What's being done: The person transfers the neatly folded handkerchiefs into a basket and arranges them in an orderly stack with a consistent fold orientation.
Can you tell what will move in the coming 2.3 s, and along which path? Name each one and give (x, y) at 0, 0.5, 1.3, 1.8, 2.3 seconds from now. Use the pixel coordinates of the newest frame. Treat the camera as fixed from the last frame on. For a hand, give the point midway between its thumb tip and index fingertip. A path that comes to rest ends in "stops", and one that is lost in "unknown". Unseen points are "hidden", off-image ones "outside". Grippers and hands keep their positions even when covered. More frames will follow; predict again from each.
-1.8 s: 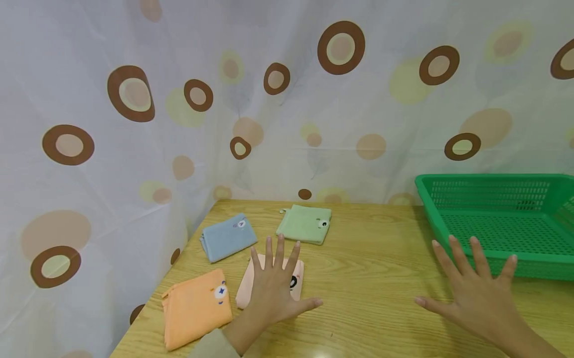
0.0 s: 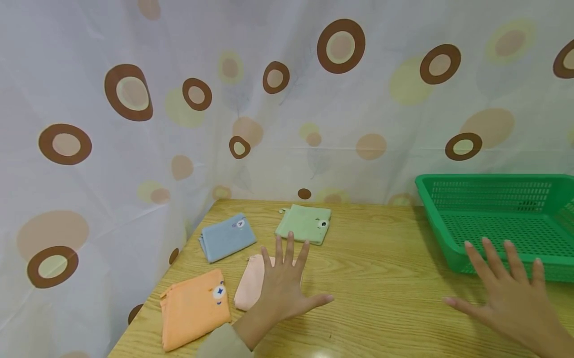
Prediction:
right hand: (455, 266) (470, 264) (493, 262) (503, 265) (519, 262)

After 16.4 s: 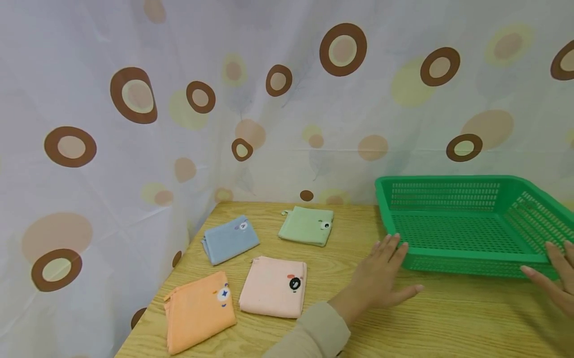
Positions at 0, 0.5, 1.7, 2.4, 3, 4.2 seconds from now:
green plastic basket: (462, 227) (457, 226) (448, 227) (443, 226) hidden (436, 226)
left hand: (415, 260) (409, 260) (396, 260) (389, 261) unknown
right hand: (535, 248) (529, 246) (516, 251) (508, 252) unknown

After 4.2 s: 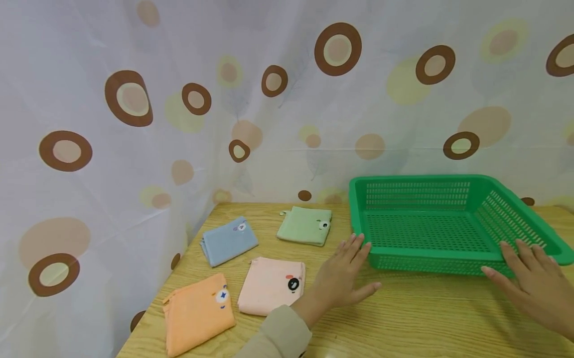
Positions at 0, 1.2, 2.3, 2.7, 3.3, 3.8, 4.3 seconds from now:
left hand: (378, 259) (397, 229) (399, 225) unknown
right hand: (493, 250) (520, 227) (512, 224) (503, 224) stops

